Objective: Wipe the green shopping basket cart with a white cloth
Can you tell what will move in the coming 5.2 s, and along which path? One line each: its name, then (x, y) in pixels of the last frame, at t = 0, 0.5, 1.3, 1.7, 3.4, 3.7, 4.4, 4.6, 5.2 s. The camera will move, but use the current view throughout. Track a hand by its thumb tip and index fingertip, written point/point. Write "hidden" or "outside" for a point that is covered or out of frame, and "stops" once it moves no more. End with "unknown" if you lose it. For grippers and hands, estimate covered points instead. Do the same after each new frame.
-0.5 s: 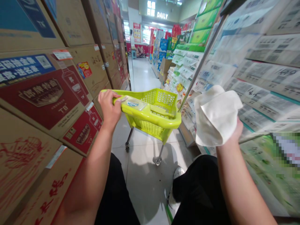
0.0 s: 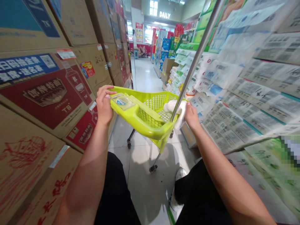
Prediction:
green shopping basket cart: (148, 116) (146, 115) (144, 114) (143, 111) (151, 112) (152, 113) (155, 114) (157, 114) (159, 112)
white cloth: (177, 111) (175, 116) (170, 125) (169, 123) (169, 123) (170, 124) (170, 126) (171, 126) (163, 127)

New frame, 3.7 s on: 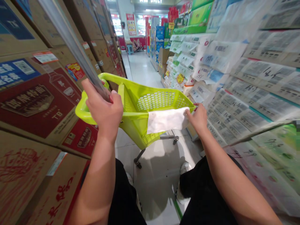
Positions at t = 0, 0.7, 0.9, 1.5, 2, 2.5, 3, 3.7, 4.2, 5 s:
green shopping basket cart: (143, 111) (143, 112) (145, 112) (147, 109) (152, 112) (152, 110) (146, 110) (143, 109) (145, 110) (144, 107)
white cloth: (168, 120) (165, 122) (167, 122) (157, 125) (176, 124) (161, 125) (170, 122) (172, 120) (161, 121) (160, 121)
left hand: (111, 93)/(103, 80) (122, 97)/(118, 82) (119, 96)/(112, 82) (125, 99)/(114, 85) (128, 100)/(119, 85) (128, 97)/(118, 84) (117, 97)/(104, 81) (113, 96)/(101, 80) (119, 101)/(110, 90) (143, 115)/(139, 118)
right hand: (187, 110)/(192, 105) (153, 117)/(151, 112) (162, 112)/(165, 115) (146, 112)/(151, 123) (170, 111)/(173, 117) (153, 121)/(151, 115) (175, 115)/(176, 117) (176, 109)/(178, 114) (156, 116)/(157, 114) (150, 119)/(154, 116)

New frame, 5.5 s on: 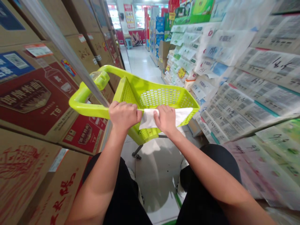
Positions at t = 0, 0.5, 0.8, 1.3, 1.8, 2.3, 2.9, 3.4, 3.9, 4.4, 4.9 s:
green shopping basket cart: (143, 103) (142, 103) (142, 102) (142, 102) (143, 102) (143, 102) (147, 104) (150, 99) (155, 99) (158, 98) (161, 99)
white cloth: (162, 117) (172, 117) (159, 117) (174, 115) (160, 119) (160, 119) (177, 119) (170, 117) (181, 113) (181, 114) (182, 118)
left hand: (137, 110)/(134, 114) (133, 109)/(131, 113) (135, 109)/(133, 114) (132, 108)/(130, 113) (135, 110)/(133, 113) (136, 110)/(134, 115) (134, 107)/(132, 112) (148, 110)/(144, 115) (152, 106)/(149, 108) (156, 106)/(153, 109) (161, 107)/(158, 110)
right hand: (154, 111)/(156, 111) (168, 108)/(170, 113) (142, 123)/(144, 108) (170, 110)/(171, 112) (149, 116)/(151, 110) (148, 115)/(149, 114) (169, 114)/(174, 115) (150, 112)/(155, 113) (172, 104)/(174, 109) (176, 103)/(177, 109) (174, 108)/(175, 113)

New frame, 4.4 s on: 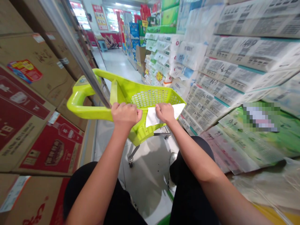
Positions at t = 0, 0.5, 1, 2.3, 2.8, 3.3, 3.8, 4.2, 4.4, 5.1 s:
green shopping basket cart: (138, 102) (141, 102) (146, 101) (152, 101) (147, 99) stops
white cloth: (162, 114) (163, 117) (175, 115) (170, 118) (167, 115) (160, 116) (165, 116) (159, 116) (168, 116) (173, 115)
left hand: (136, 109)/(134, 112) (141, 110)/(139, 113) (145, 109)/(143, 112) (153, 109)/(148, 113) (149, 107)/(143, 110) (143, 104)/(138, 109) (142, 104)/(139, 109) (145, 105)/(142, 110) (144, 104)/(141, 110) (143, 105)/(139, 111)
right hand: (156, 105)/(158, 110) (154, 109)/(156, 114) (169, 106)/(171, 111) (153, 111)/(156, 113) (160, 108)/(160, 111) (161, 107)/(162, 99) (162, 105)/(165, 111) (156, 106)/(156, 111) (167, 105)/(168, 111) (166, 106)/(171, 113)

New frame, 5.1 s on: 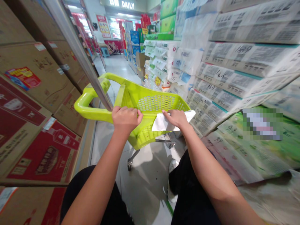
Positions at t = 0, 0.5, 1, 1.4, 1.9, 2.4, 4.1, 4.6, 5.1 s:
green shopping basket cart: (140, 105) (137, 106) (136, 106) (134, 106) (132, 106) (131, 107) (124, 110) stops
white cloth: (170, 121) (162, 122) (151, 124) (161, 122) (162, 123) (147, 127) (128, 148) (140, 146) (143, 141)
left hand: (138, 111)/(134, 117) (132, 111)/(130, 116) (128, 111)/(126, 116) (126, 111)/(124, 116) (124, 112)/(122, 118) (121, 113)/(117, 119) unknown
right hand: (162, 112)/(168, 118) (155, 112)/(159, 119) (139, 122)/(141, 115) (151, 115)/(155, 118) (156, 113)/(159, 121) (138, 121)/(142, 122) (146, 147)/(147, 143) (128, 159)/(132, 147) (133, 147)/(141, 141)

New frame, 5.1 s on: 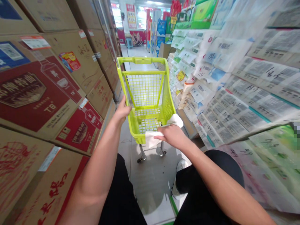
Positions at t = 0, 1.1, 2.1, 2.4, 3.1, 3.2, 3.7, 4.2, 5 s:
green shopping basket cart: (147, 103) (158, 102) (158, 100) (158, 100) (156, 103) (154, 104) (154, 107) (157, 108) (157, 108)
white cloth: (162, 134) (160, 140) (164, 139) (159, 139) (158, 139) (157, 139) (164, 137) (170, 136) (176, 130)
left hand: (133, 108)/(132, 93) (142, 110)/(141, 98) (144, 110)/(142, 97) (141, 109)/(140, 96) (137, 108)/(135, 95) (134, 108)/(134, 94) (133, 109)/(134, 96) (145, 107)/(145, 100) (180, 148)/(178, 138)
right hand: (153, 138)/(160, 134) (146, 143)/(151, 142) (144, 139)/(149, 139) (149, 140)/(152, 138) (153, 141)/(157, 138) (153, 143)/(159, 140) (165, 124)/(164, 116) (177, 113)/(179, 117) (183, 107)/(183, 101)

